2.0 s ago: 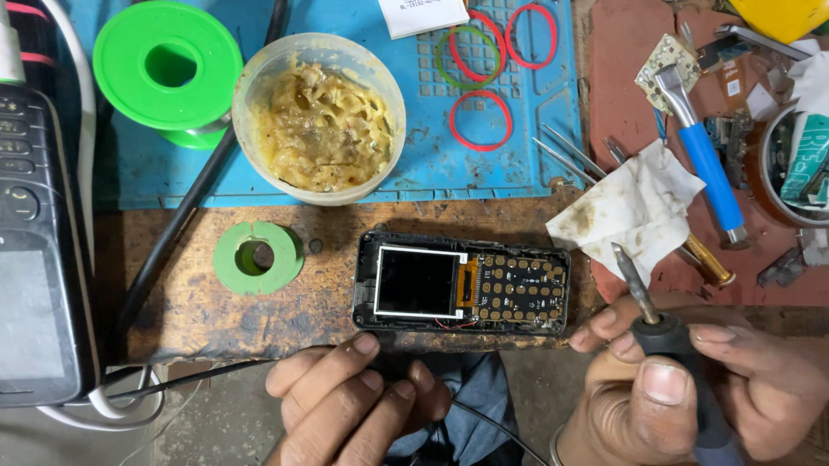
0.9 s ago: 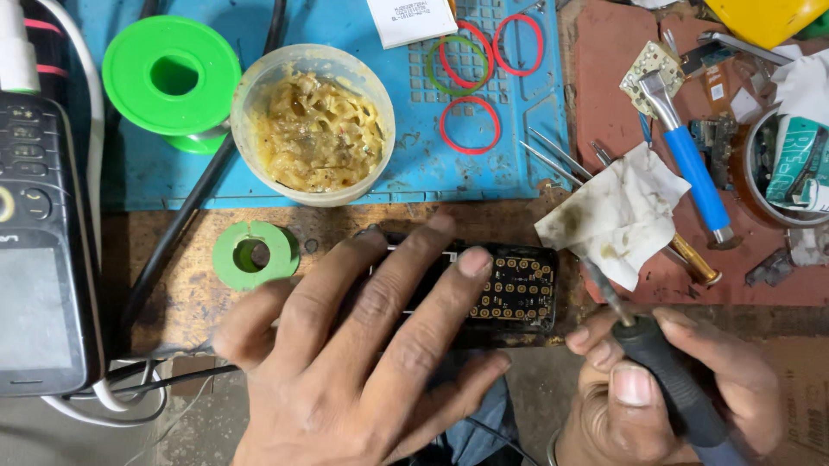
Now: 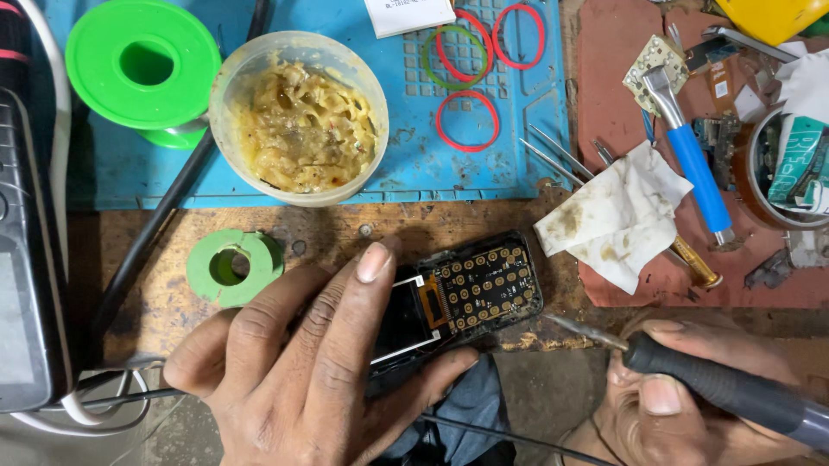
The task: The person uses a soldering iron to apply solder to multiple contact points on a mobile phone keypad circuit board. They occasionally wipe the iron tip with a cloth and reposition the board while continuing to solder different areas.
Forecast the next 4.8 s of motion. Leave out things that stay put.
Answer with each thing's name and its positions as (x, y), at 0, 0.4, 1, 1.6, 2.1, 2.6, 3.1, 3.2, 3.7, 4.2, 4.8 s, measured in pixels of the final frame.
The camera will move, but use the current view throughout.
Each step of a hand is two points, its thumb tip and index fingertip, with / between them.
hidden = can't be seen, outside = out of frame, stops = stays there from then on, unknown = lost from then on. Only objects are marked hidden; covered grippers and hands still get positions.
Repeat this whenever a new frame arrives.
soldering iron: (710, 381) (653, 394) (656, 420) (648, 418) stops
left hand: (454, 345)/(365, 247) (447, 344)/(336, 243) (445, 363)/(302, 225) (445, 360)/(310, 228) (452, 363)/(314, 223) (449, 358)/(324, 225) (449, 358)/(334, 226) (449, 358)/(334, 226) (451, 360)/(336, 227) (451, 356)/(343, 228) (452, 359)/(344, 226)
right hand: (656, 356)/(669, 327) (604, 361)/(630, 335) (586, 386)/(636, 355) (583, 390)/(632, 356) (583, 387)/(624, 353) (585, 389)/(626, 356) (579, 385)/(623, 353) (579, 387)/(619, 354) (581, 386)/(622, 357) stops

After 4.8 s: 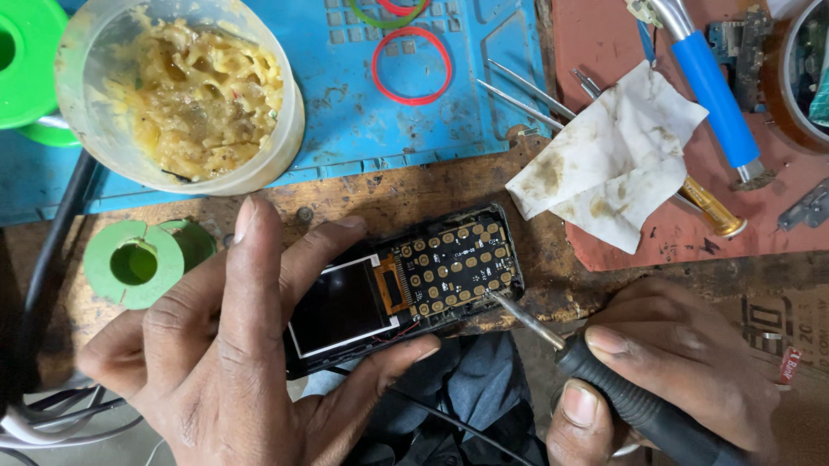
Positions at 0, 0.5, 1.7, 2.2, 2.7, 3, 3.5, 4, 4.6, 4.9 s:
soldering iron: (637, 405) (637, 405) (644, 406) (639, 404) (644, 400) (642, 403) (639, 402) (673, 395) (752, 378) (751, 387)
left hand: (410, 344)/(230, 208) (413, 344)/(232, 207) (412, 346)/(239, 212) (412, 349)/(241, 210) (413, 345)/(241, 210) (414, 346)/(242, 210) (412, 345)/(245, 211) (414, 346)/(254, 222) (414, 337)/(288, 235) (412, 341)/(291, 242)
right hand: (566, 370)/(614, 331) (563, 362)/(606, 324) (575, 373)/(619, 333) (574, 370)/(617, 325) (579, 373)/(618, 326) (578, 372)/(617, 325) (583, 368)/(621, 325) (700, 329)/(666, 323) (714, 346)/(758, 342) (719, 341)/(769, 348)

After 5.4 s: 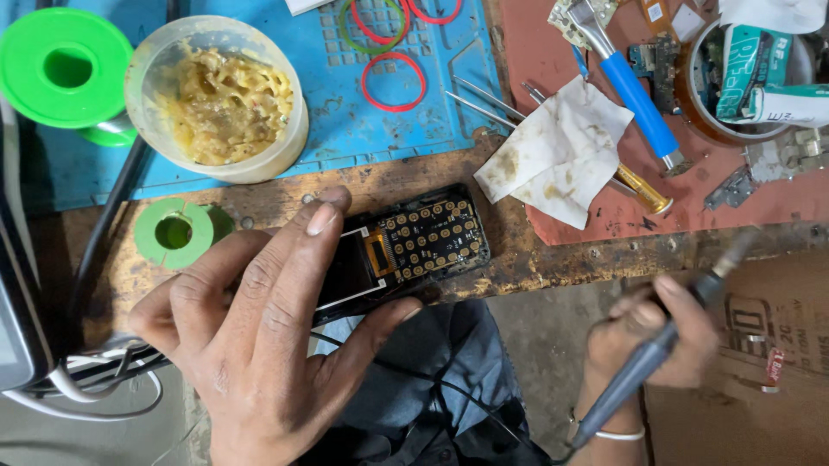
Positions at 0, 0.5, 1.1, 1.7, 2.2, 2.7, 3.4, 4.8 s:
soldering iron: (654, 349) (713, 359) (654, 255) (636, 257) (676, 243) (366, 197) (686, 302) (692, 374)
opened phone with keypad circuit board: (386, 255) (382, 256) (381, 260) (381, 257) (377, 259) (351, 273) (355, 263) hidden
stained white cloth: (557, 153) (557, 153) (544, 152) (717, 64) stops
metal tweezers: (492, 109) (492, 109) (492, 109) (540, 149) (532, 111) (286, 80) (505, 117) (560, 285)
left hand: (411, 303)/(318, 207) (405, 297)/(329, 213) (407, 299)/(339, 218) (405, 299)/(343, 215) (404, 302)/(337, 216) (391, 304)/(323, 209) (393, 305)/(310, 212) unknown
right hand: (673, 341)/(700, 312) (675, 286)/(732, 307) (575, 176)/(617, 190) (572, 195)/(615, 211) (567, 152)/(650, 150) (312, 114)/(306, 60) (567, 137)/(635, 98) (596, 309)/(703, 332)

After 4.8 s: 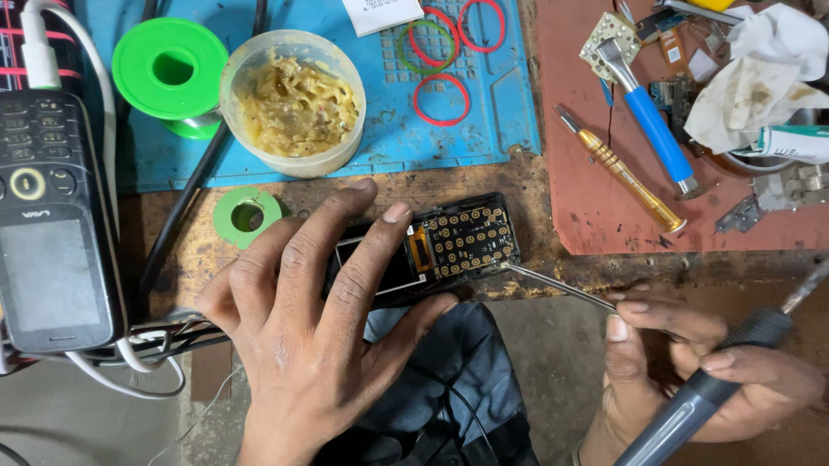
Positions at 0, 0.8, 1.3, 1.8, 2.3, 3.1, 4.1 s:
soldering iron: (712, 386) (700, 384) (711, 397) (720, 393) (709, 396) (703, 410) (700, 408)
metal tweezers: (586, 296) (575, 293) (598, 295) (597, 300) (575, 299) (576, 311) (574, 311)
right hand: (619, 322)/(724, 345) (611, 317)/(704, 339) (634, 324)/(727, 349) (644, 333)/(664, 308) (623, 344)/(700, 355) (624, 380)/(648, 339) (686, 388)/(613, 336)

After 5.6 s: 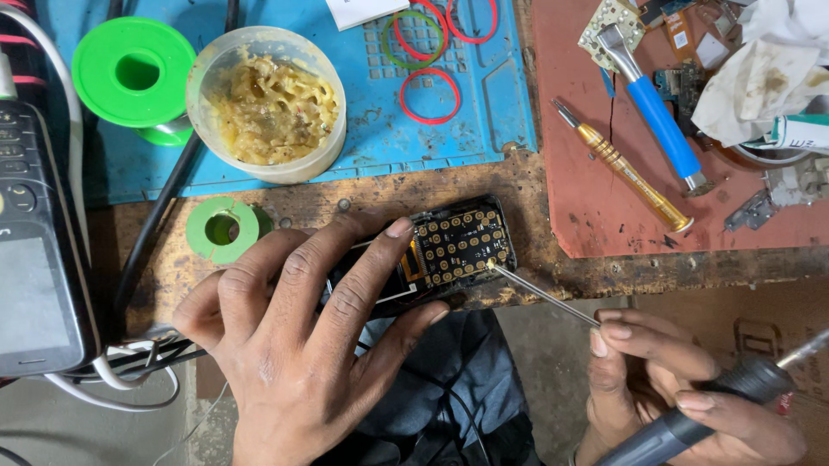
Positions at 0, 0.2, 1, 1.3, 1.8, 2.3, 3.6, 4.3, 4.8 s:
soldering iron: (706, 417) (713, 422) (712, 429) (729, 427) (712, 414) (705, 415) (712, 418) (728, 414) (627, 243)
metal tweezers: (576, 313) (581, 315) (580, 320) (594, 326) (578, 319) (577, 317) (583, 318) (595, 301) (479, 144)
right hand: (619, 389)/(684, 382) (642, 400)/(667, 369) (602, 363)/(633, 368) (654, 360)/(661, 323) (643, 367)/(672, 348) (666, 373)/(682, 332) (666, 376)/(650, 344) (676, 366)/(654, 319) (521, 156)/(623, 160)

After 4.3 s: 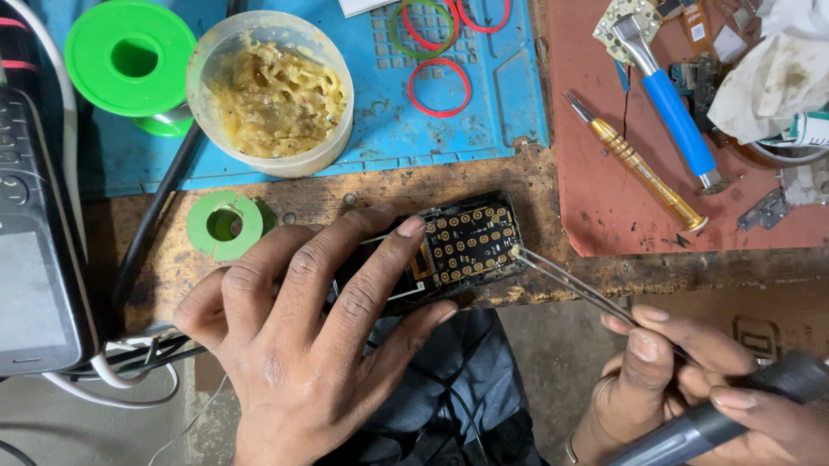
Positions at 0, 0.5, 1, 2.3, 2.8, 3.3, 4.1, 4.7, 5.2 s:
soldering iron: (732, 414) (656, 243) (644, 249) (685, 354) (669, 356) (664, 360) (659, 361) (715, 346) (647, 378)
metal tweezers: (598, 299) (495, 137) (491, 139) (569, 159) stops
left hand: (442, 295)/(406, 221) (436, 301)/(394, 223) (434, 299)/(391, 220) (445, 302)/(320, 194) (439, 302)/(332, 193) (439, 304)/(341, 197) (439, 301)/(342, 196) (439, 301)/(339, 197) (440, 303)/(335, 198)
right hand: (681, 365)/(658, 317) (543, 150)/(656, 156) (529, 155)/(595, 184) (622, 322)/(653, 307) (604, 326)/(633, 303) (596, 313)/(618, 295) (592, 316)/(613, 298) (673, 336)/(697, 298) (551, 327)/(591, 278)

